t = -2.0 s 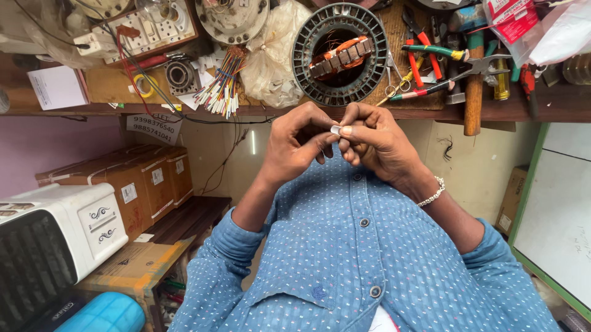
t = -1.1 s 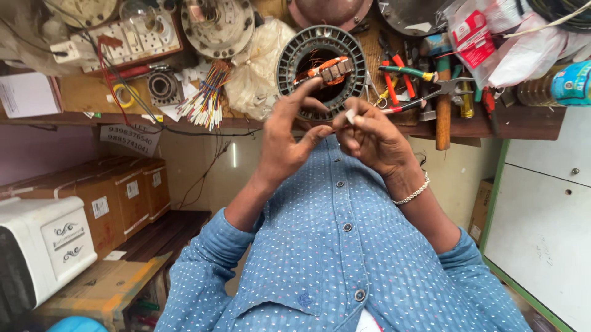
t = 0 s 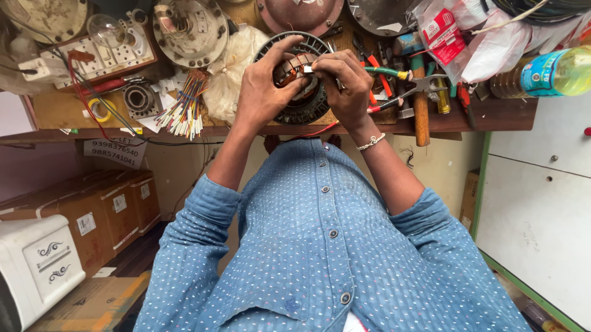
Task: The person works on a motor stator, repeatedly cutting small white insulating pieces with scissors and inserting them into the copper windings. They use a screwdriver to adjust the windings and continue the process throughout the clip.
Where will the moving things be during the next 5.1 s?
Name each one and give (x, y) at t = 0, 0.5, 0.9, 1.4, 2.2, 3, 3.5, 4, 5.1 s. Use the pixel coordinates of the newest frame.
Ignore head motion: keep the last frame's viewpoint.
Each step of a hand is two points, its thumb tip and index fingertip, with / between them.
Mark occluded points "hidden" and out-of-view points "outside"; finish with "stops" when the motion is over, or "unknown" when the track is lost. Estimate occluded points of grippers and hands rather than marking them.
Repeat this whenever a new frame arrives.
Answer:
copper-wound motor stator: (295, 70) (298, 73) (294, 74) (293, 73) (300, 69) (299, 87) stops
small white insulating piece: (307, 69) (309, 71) (300, 74) (293, 74) (298, 78) hidden hidden hidden hidden
left hand: (304, 83)/(298, 37) (301, 83)/(299, 53) (303, 79)/(298, 54) (301, 79)/(294, 55) (299, 85)/(290, 55) (296, 104)/(294, 75) (307, 105)/(300, 79) (304, 104)/(298, 82) (299, 101)/(298, 73)
right hand: (316, 68)/(318, 65) (318, 71)/(316, 64) (316, 75)/(311, 73) (306, 78)/(296, 76) (299, 82)/(303, 79) (310, 80)/(321, 69) (306, 86)/(310, 68) (304, 87)/(307, 70) (303, 79)/(305, 63)

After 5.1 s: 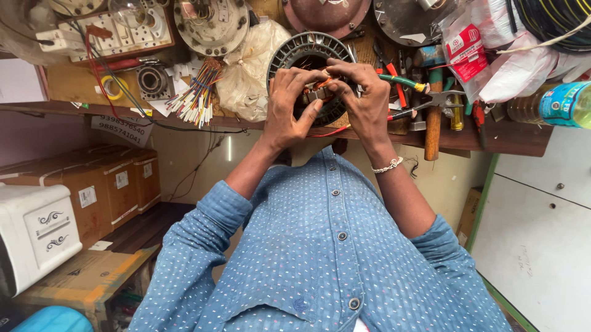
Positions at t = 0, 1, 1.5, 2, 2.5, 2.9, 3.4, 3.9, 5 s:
copper-wound motor stator: (319, 89) (319, 85) (316, 87) (309, 85) (314, 76) (311, 71) (314, 72) stops
left hand: (318, 104)/(322, 75) (323, 102)/(319, 77) (321, 95)/(317, 71) (304, 99)/(279, 55) (313, 94)/(311, 48) (313, 88)/(305, 49) (313, 87)/(315, 53) (271, 71)/(259, 44) (262, 99)/(251, 83)
right hand: (326, 82)/(330, 66) (325, 84)/(329, 68) (323, 79)/(328, 64) (329, 74)/(331, 57) (321, 89)/(327, 51) (319, 102)/(322, 77) (340, 102)/(316, 76) (358, 105)/(351, 76) (368, 116)/(380, 103)

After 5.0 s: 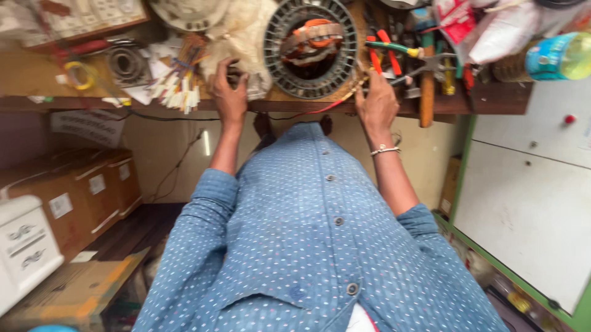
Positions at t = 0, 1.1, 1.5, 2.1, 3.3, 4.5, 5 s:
small white insulating piece: hidden (273, 76) (255, 65) (226, 106) (299, 83) (282, 58) (280, 102)
metal scissors: (360, 72) (362, 80) (378, 74) (396, 59) (317, 115) (380, 88) hidden
left hand: (247, 76)/(235, 59) (266, 73)/(272, 65) (248, 64)/(246, 49) (221, 107)/(221, 96) (294, 78)/(301, 74) (276, 55)/(279, 49) (273, 102)/(274, 99)
right hand: (359, 87)/(370, 72) (349, 140)/(345, 114) (356, 128)/(353, 99) (363, 109)/(366, 93) (301, 180)/(300, 148) (352, 135)/(350, 120) (352, 77)/(355, 64)

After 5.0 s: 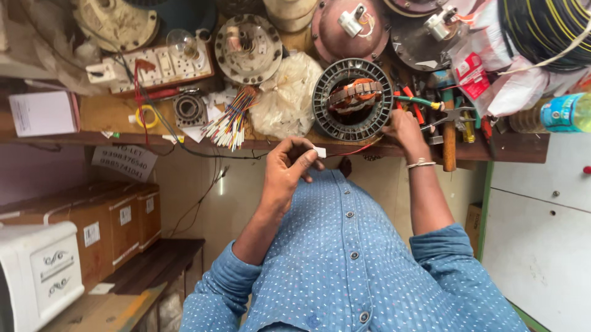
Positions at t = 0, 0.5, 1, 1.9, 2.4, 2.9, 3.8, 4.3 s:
small white insulating piece: (320, 152) (350, 159) (354, 156) (342, 157) (348, 159) (343, 172) (346, 168) (347, 177)
left hand: (314, 152)/(314, 149) (344, 161)/(343, 156) (348, 156)/(351, 151) (344, 157)/(342, 151) (344, 162)/(342, 157) (340, 171)/(340, 169) (344, 173)/(346, 159) (344, 180)/(346, 172)
right hand: (379, 126)/(382, 115) (353, 161)/(355, 148) (360, 161)/(361, 155) (349, 166)/(350, 154) (350, 161)/(355, 153) (347, 175)/(352, 166) (353, 166)/(354, 160) (357, 175)/(355, 175)

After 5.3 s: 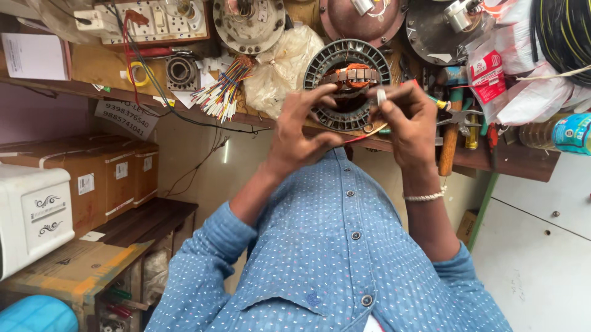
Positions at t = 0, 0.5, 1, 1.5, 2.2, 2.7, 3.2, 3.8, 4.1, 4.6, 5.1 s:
copper-wound motor stator: (351, 77) (354, 75) (350, 85) (355, 85) (352, 89) (351, 87) (357, 88) stops
small white insulating piece: (380, 96) (358, 78) (390, 76) (372, 87) (363, 91) (354, 91) (359, 93) stops
left hand: (345, 145)/(325, 77) (343, 94)/(350, 48) (346, 100)/(334, 60) (355, 101)/(365, 58) (344, 100)/(360, 68) (346, 96)/(355, 68) (349, 97)/(357, 69) (349, 98)/(358, 68) (347, 98)/(358, 68) (346, 98)/(358, 69) (348, 101)/(362, 70)
right hand: (381, 102)/(387, 102) (367, 82)/(368, 76) (393, 81)/(400, 75) (377, 90)/(383, 83) (371, 94)/(373, 88) (365, 96)/(359, 91) (365, 102)/(360, 92) (367, 101)/(362, 92) (369, 99)/(365, 93) (369, 101)/(363, 95) (363, 102)/(370, 92)

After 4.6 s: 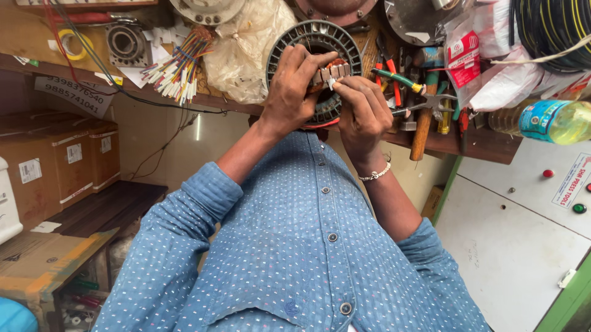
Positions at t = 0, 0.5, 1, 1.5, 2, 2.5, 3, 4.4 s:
left hand: (320, 83)/(333, 50) (322, 87)/(338, 52) (323, 85)/(335, 52) (324, 84)/(334, 51) (320, 83)/(335, 48) (315, 83)/(336, 51) (318, 84)/(335, 54) (336, 90)/(336, 61)
right hand: (345, 88)/(339, 82) (338, 89)/(346, 78) (337, 87)/(343, 88) (336, 87)/(342, 81) (341, 87)/(342, 77) (339, 86)/(344, 80) (339, 87)/(343, 83) (339, 85)/(353, 83)

